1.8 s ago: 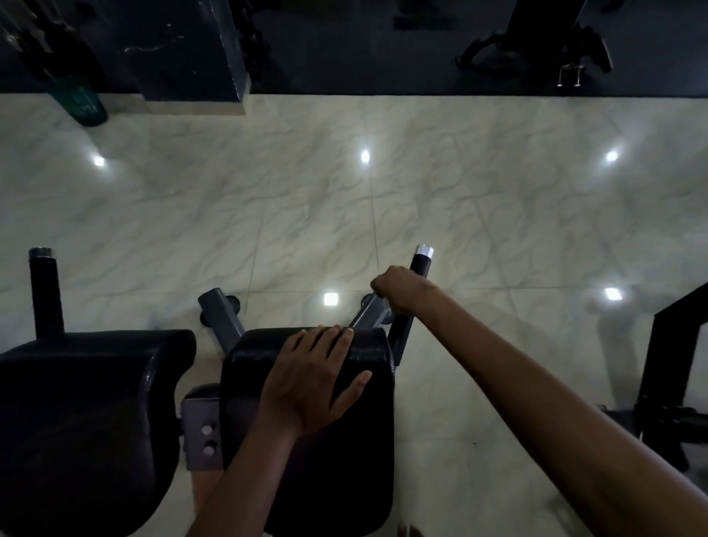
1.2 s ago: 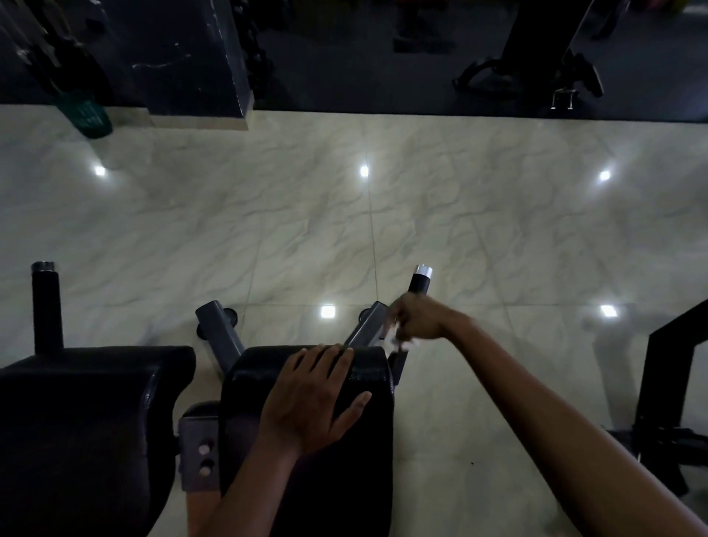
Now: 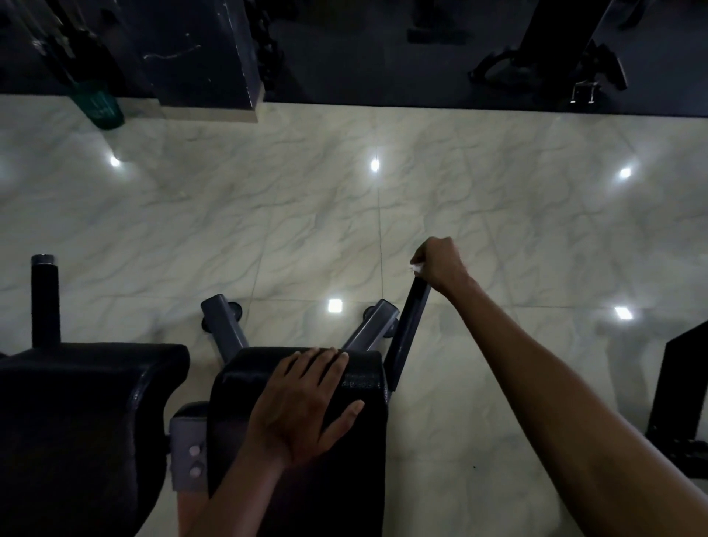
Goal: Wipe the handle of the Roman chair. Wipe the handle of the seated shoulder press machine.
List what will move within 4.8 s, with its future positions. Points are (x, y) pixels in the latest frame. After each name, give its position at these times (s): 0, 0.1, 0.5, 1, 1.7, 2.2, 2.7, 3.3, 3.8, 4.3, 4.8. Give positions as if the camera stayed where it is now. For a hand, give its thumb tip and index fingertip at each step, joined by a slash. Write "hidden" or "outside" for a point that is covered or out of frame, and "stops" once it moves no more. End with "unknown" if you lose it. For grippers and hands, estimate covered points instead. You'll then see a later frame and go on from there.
white cleaning wipe: (417, 269) (412, 273) (421, 269) (433, 263) outside hidden hidden hidden hidden hidden hidden
left hand: (357, 397)/(338, 361) (357, 397)/(339, 360) (356, 398)/(339, 360) (358, 407)/(341, 373) (649, 167)/(631, 111) outside outside unknown
right hand: (416, 269)/(416, 265) (410, 273)/(410, 267) (398, 263)/(423, 279) (447, 271)/(440, 266) outside unknown

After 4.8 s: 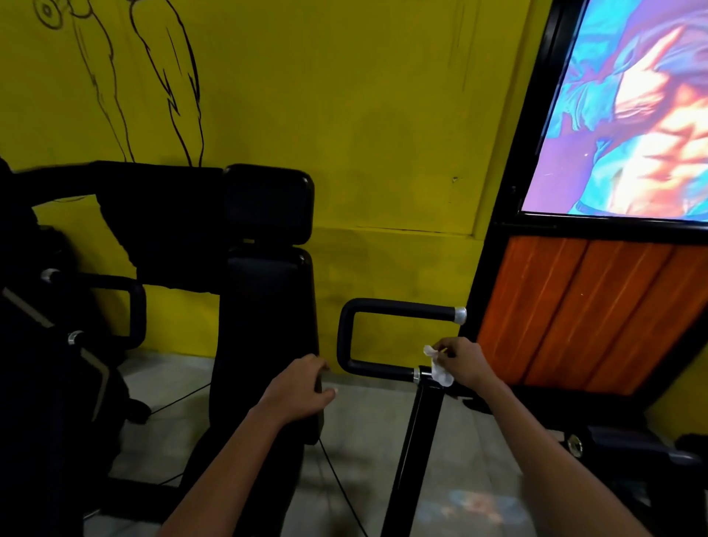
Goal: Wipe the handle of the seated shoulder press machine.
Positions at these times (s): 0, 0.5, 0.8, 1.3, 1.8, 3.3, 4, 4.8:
white cleaning wipe: (438, 369) (448, 376) (434, 386) (409, 357) hidden hidden (367, 366) (404, 375)
left hand: (340, 385)/(332, 362) (354, 380)/(346, 359) (356, 342)/(350, 315) (366, 323)/(364, 287) (364, 325)/(365, 290) (361, 326)/(365, 292) stops
right hand: (440, 355)/(434, 354) (446, 360)/(444, 366) (437, 380)/(429, 379) (413, 361)/(404, 353) (400, 382)/(399, 373) (408, 375)/(408, 371) (367, 375)/(368, 366) (412, 388)/(409, 380)

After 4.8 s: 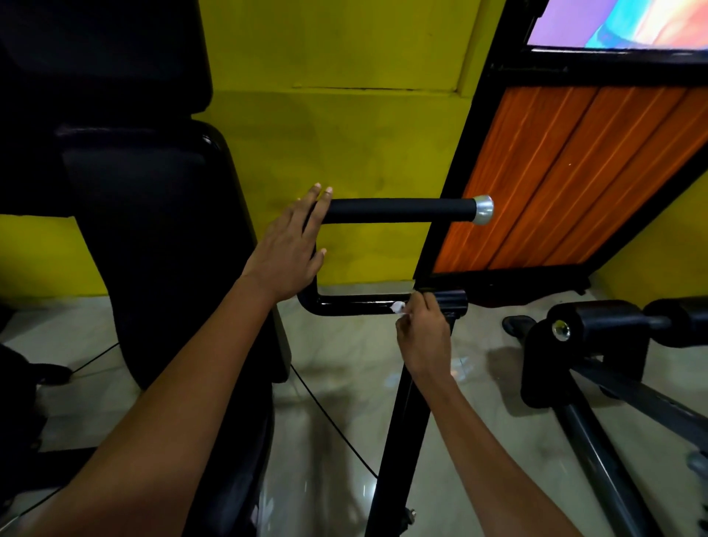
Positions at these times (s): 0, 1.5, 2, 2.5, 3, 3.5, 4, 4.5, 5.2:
white cleaning wipe: (399, 307) hidden (382, 257) (303, 199) (310, 222) hidden hidden hidden hidden
left hand: (326, 249)/(324, 190) (325, 246)/(323, 190) (320, 272)/(304, 214) (314, 291)/(294, 238) (357, 335)/(346, 293) (359, 337)/(346, 290) (350, 340)/(343, 292) (346, 347)/(343, 294) (317, 352)/(323, 297)
right hand: (413, 322)/(408, 313) (387, 297)/(384, 300) (394, 252)/(375, 252) (332, 215)/(306, 185) (309, 218)/(296, 196) (326, 213)/(299, 202) (396, 212)/(364, 190) (476, 215)/(462, 193) (327, 225)/(311, 201)

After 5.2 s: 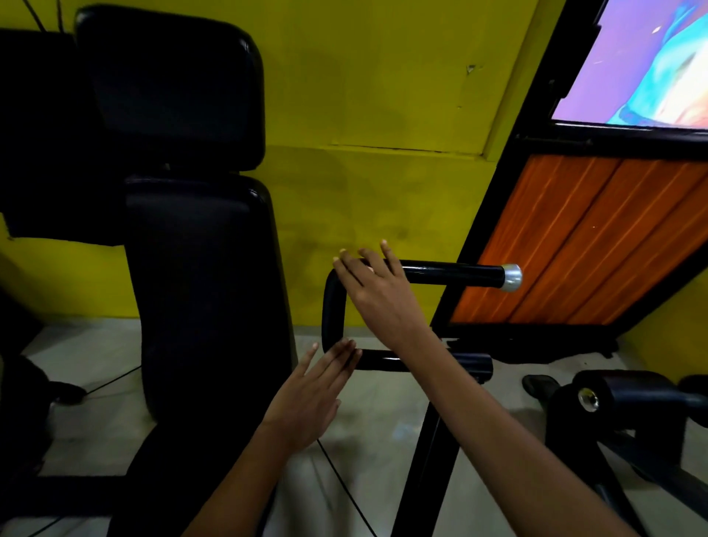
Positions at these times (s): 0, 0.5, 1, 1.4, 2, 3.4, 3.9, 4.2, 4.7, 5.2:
white cleaning wipe: hidden (367, 254) (467, 265) (492, 265) (359, 246) hidden (350, 245) (351, 238) stops
left hand: (336, 406)/(347, 350) (335, 407)/(351, 350) (335, 407)/(351, 350) (336, 412)/(351, 351) (335, 411)/(348, 350) (331, 408)/(349, 349) (328, 406)/(348, 348) (327, 403)/(348, 346) (327, 403)/(348, 348) (278, 333)/(281, 295)
right hand: (360, 283)/(346, 259) (377, 277)/(378, 261) (471, 278)/(471, 268) (479, 284)/(481, 273) (371, 270)/(363, 255) (412, 254)/(413, 264) (345, 247)/(352, 239) (336, 249)/(353, 241) (339, 250)/(352, 243) (356, 230)/(353, 233)

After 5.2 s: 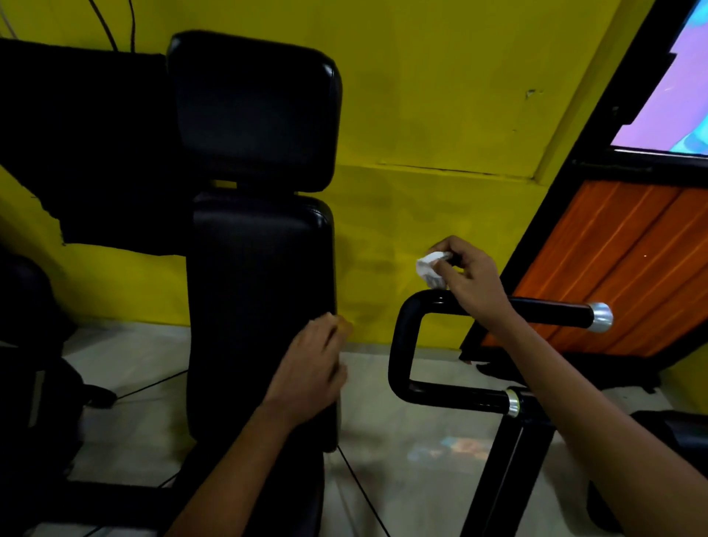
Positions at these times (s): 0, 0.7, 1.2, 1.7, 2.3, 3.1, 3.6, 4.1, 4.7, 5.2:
white cleaning wipe: (433, 268) (427, 268) (407, 311) (388, 390) (406, 300) (426, 320) (440, 334) (426, 328) (415, 366) (397, 312)
left hand: (344, 362)/(348, 322) (313, 298)/(314, 246) (313, 298)/(314, 247) (311, 301)/(315, 246) (313, 302)/(315, 246) (315, 303)/(315, 246) stops
right hand: (434, 260)/(430, 264) (430, 270)/(422, 260) (408, 321)/(406, 309) (393, 401)/(392, 396) (412, 305)/(413, 304) (389, 377)/(386, 376) (438, 332)/(440, 331) (419, 333)/(420, 320) (422, 381)/(414, 357) (417, 323)/(415, 314)

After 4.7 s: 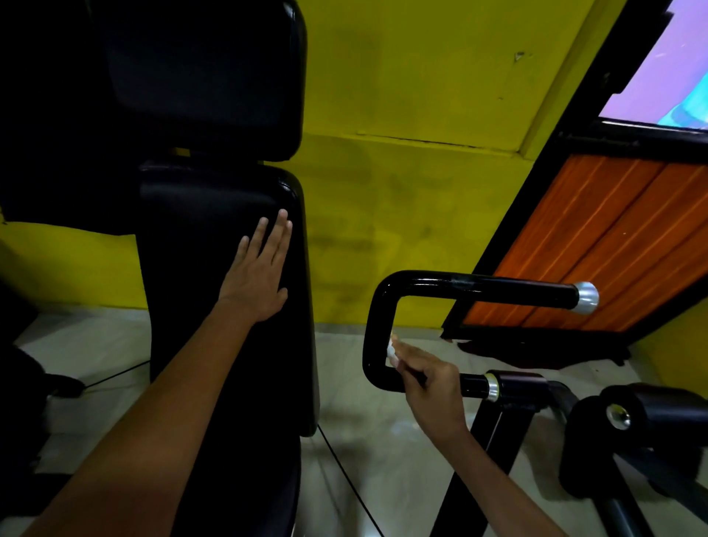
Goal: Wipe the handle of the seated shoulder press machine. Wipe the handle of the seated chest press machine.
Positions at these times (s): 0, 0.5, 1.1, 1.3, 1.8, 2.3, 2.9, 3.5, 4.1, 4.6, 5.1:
white cleaning wipe: (392, 352) (372, 294) (393, 351) (408, 308) (374, 311) (341, 315) (300, 217) outside hidden hidden hidden
left hand: (290, 289)/(283, 222) (288, 290)/(283, 222) (288, 290)/(282, 221) (288, 289)/(284, 221) (288, 289)/(283, 222) (286, 295)/(280, 247) (176, 293)/(171, 258) outside unknown
right hand: (398, 367)/(391, 343) (394, 306)/(391, 296) (403, 351)/(390, 355) (406, 303)/(411, 296) (376, 327)/(371, 331) (348, 321)/(350, 320) (283, 215)/(295, 217) outside unknown

